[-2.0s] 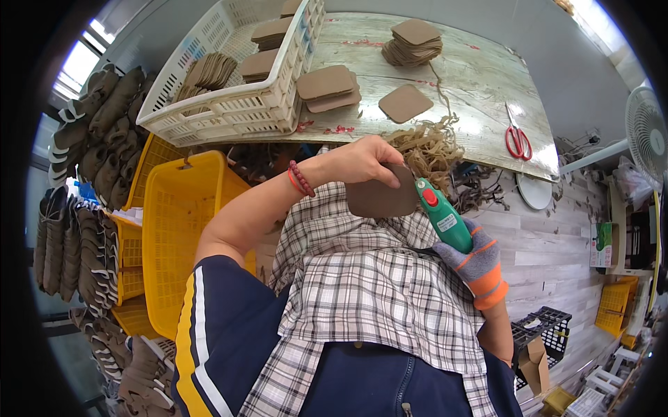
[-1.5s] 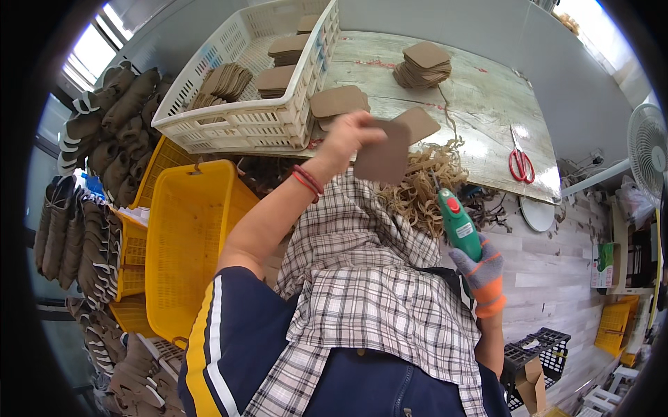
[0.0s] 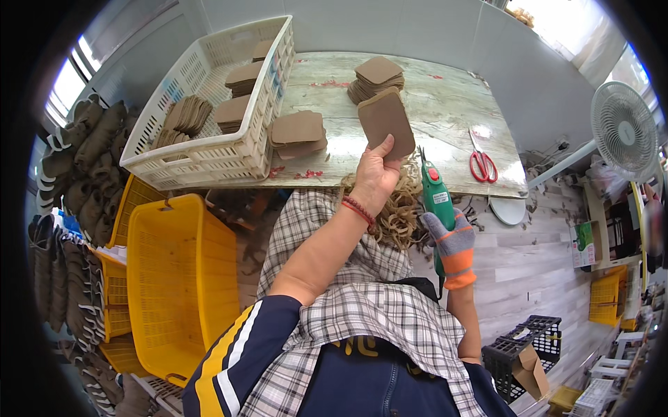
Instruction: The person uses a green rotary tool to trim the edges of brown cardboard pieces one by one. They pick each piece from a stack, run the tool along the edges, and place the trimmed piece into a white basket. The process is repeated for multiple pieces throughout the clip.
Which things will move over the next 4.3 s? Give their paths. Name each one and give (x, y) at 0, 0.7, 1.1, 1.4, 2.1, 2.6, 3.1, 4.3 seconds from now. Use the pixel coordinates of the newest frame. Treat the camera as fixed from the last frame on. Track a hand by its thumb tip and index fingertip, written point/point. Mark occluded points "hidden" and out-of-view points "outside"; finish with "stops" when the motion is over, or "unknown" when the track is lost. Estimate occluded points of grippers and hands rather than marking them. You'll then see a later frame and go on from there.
green electric trimming tool: (438, 202) (449, 194) (455, 193) (458, 206) (443, 221) (436, 227) (431, 234) (427, 221)
brown cardboard piece: (386, 125) (411, 152) (416, 164) (409, 158) (398, 200) (375, 186) (370, 190) (357, 183)
left hand: (390, 135)/(385, 128) (412, 163)/(409, 153) (416, 176)/(415, 163) (402, 169)/(404, 157) (387, 205)/(397, 193) (367, 176)/(369, 167) (367, 178)/(371, 170) (355, 168)/(361, 157)
right hand: (427, 217)/(438, 212) (436, 207)/(445, 205) (444, 205)/(451, 204) (448, 220)/(454, 220) (435, 237)/(442, 233) (430, 246)/(436, 241) (424, 252)/(431, 246) (420, 238)/(426, 234)

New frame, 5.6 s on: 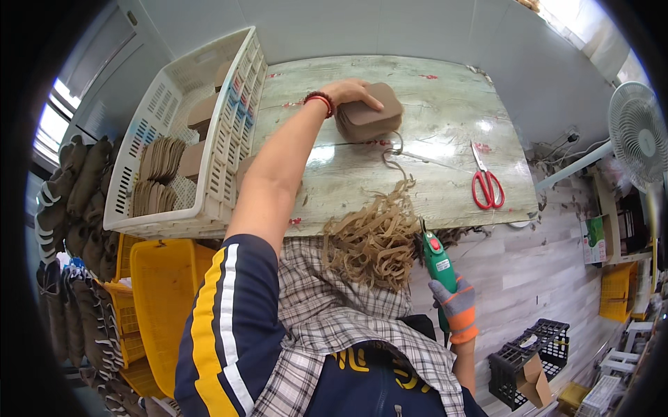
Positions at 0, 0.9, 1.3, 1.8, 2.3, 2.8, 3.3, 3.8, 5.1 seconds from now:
green electric trimming tool: (441, 271) (436, 278) (437, 278) (441, 267) (448, 267) (466, 263) (466, 281) (445, 288) (430, 299)
stack of brown cardboard pieces: (369, 113) (358, 208) stops
brown cardboard piece: hidden (382, 190) (377, 189) (369, 172) (400, 174) (422, 208) (412, 213) (394, 236) (365, 254)
left hand: (378, 107)/(371, 99) (363, 194)/(368, 167) (361, 196)/(356, 176) (367, 180)/(362, 164) (397, 191)/(391, 172) (417, 220)/(416, 199) (399, 223)/(404, 205) (380, 239)/(391, 221) (362, 238)/(365, 228)
right hand: (431, 284)/(438, 281) (427, 293)/(435, 287) (426, 293)/(435, 286) (428, 285)/(440, 276) (431, 286)/(444, 276) (448, 281)/(460, 272) (452, 301)/(462, 292) (433, 312)/(447, 297) (423, 321)/(433, 308)

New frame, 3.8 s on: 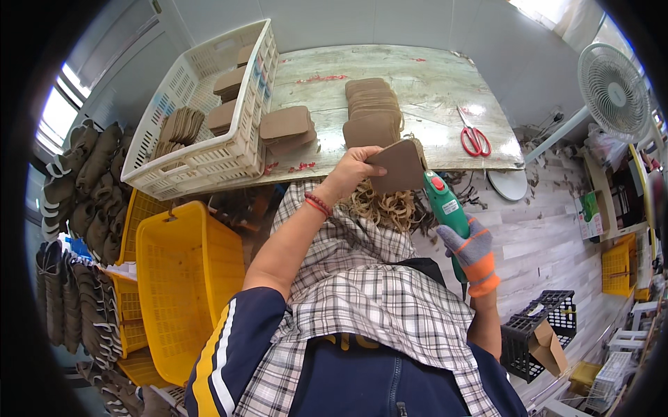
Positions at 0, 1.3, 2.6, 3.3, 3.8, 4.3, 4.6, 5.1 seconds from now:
green electric trimming tool: (447, 208) (435, 221) (425, 207) (437, 217) (440, 197) (435, 177) (445, 168) (451, 189)
brown cardboard piece: (397, 167) (373, 178) (360, 178) (286, 119) stops
brown cardboard piece: (369, 132) (369, 132) (369, 132) (369, 132) (370, 122) (383, 120) (399, 137) (391, 141)
left hand: (385, 172)/(394, 156) (370, 167)/(372, 159) (352, 160)/(358, 149) (363, 147)/(357, 122) (371, 129)/(365, 121) (385, 129)/(379, 120) (399, 145)/(395, 132) (382, 152)/(384, 134)
right hand: (439, 229)/(450, 221) (431, 240)/(439, 233) (420, 227)/(428, 220) (431, 230)/(437, 229) (430, 210)/(440, 208) (424, 193)/(435, 191) (432, 184)/(443, 183) (441, 209)/(451, 203)

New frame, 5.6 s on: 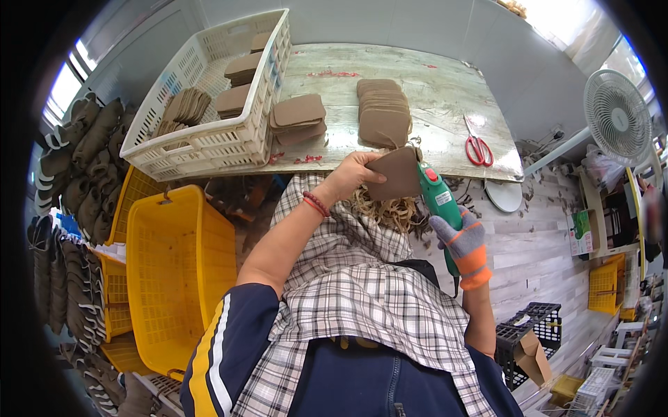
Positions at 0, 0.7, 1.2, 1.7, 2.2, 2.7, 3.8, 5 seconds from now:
green electric trimming tool: (440, 201) (433, 213) (425, 216) (424, 214) (433, 203) (442, 209) (445, 184) (461, 200)
brown cardboard piece: (394, 174) (373, 173) (368, 175) (375, 191) (359, 158) (300, 108) stops
brown cardboard piece: (383, 129) (383, 129) (383, 129) (383, 129) (383, 129) (383, 129) (395, 107) (406, 146)
left hand: (384, 178)/(393, 162) (365, 166)/(370, 154) (369, 162)/(371, 153) (380, 178)/(385, 170) (355, 140)/(360, 123) (371, 124)/(375, 99) (395, 112)/(389, 105) (396, 153)/(403, 134)
right hand: (432, 221)/(441, 212) (427, 232)/(434, 226) (419, 236)/(428, 229) (417, 232)/(425, 227) (425, 221)/(431, 218) (434, 224)/(439, 223) (434, 196)/(442, 198) (453, 217)/(458, 216)

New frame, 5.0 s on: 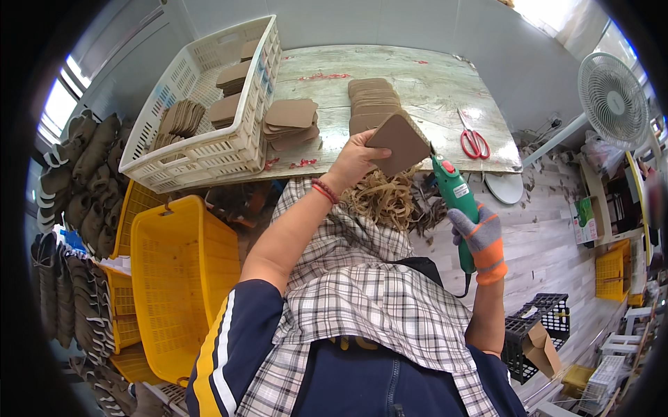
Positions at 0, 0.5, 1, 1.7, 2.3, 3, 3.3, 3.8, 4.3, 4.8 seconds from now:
green electric trimming tool: (457, 195) (441, 204) (436, 211) (427, 217) (423, 198) (438, 213) (439, 209) (444, 184) (448, 178) (462, 179)
brown cardboard piece: (398, 144) (390, 176) (373, 180) (371, 189) (367, 186) (291, 113) stops
brown cardboard piece: hidden (377, 129) (377, 129) (377, 129) (377, 129) (377, 129) (385, 138) (384, 111) (402, 121) (412, 145)
left hand: (389, 152)/(394, 132) (382, 181)/(390, 165) (368, 173)/(368, 161) (375, 177)/(379, 168) (366, 170)/(374, 160) (366, 137)/(368, 118) (375, 148)/(367, 140) (389, 118)/(379, 108) (405, 130)/(397, 118) (408, 156)/(409, 142)
right hand: (449, 213)/(454, 212) (433, 221)/(441, 217) (431, 227)/(437, 225) (422, 233)/(428, 228) (420, 217)/(425, 214) (432, 224)/(437, 227) (433, 221)/(438, 223) (433, 197)/(441, 197) (439, 189)/(444, 193) (454, 190)/(458, 192)

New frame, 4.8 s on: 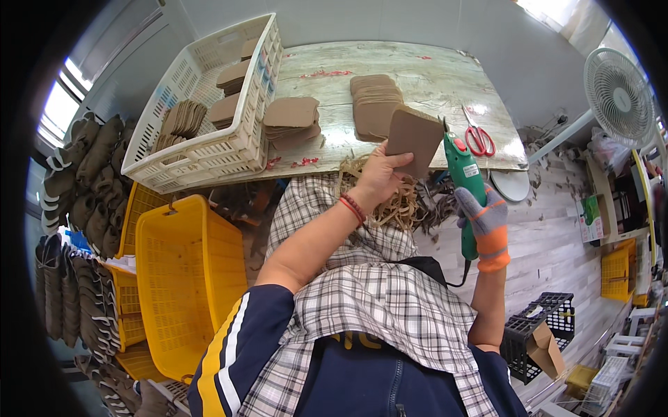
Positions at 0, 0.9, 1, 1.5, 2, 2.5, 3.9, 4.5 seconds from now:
green electric trimming tool: (466, 177) (449, 197) (448, 197) (444, 207) (442, 209) (437, 214) (427, 200) (439, 199)
brown cardboard piece: (413, 143) (401, 181) (401, 181) (376, 161) (380, 163) (382, 176) (383, 188) (359, 145)
left hand: (411, 154)/(412, 139) (390, 188)/(401, 172) (390, 187)/(400, 172) (367, 147)/(368, 139) (370, 148)/(372, 139) (379, 161)/(384, 152) (385, 174)/(393, 165) (357, 150)/(355, 141)
right hand: (457, 189)/(462, 191) (440, 215)/(449, 212) (441, 215)/(448, 213) (439, 224)/(447, 224) (438, 228)/(443, 225) (430, 232)/(440, 227) (420, 218)/(430, 212) (430, 215)/(441, 212)

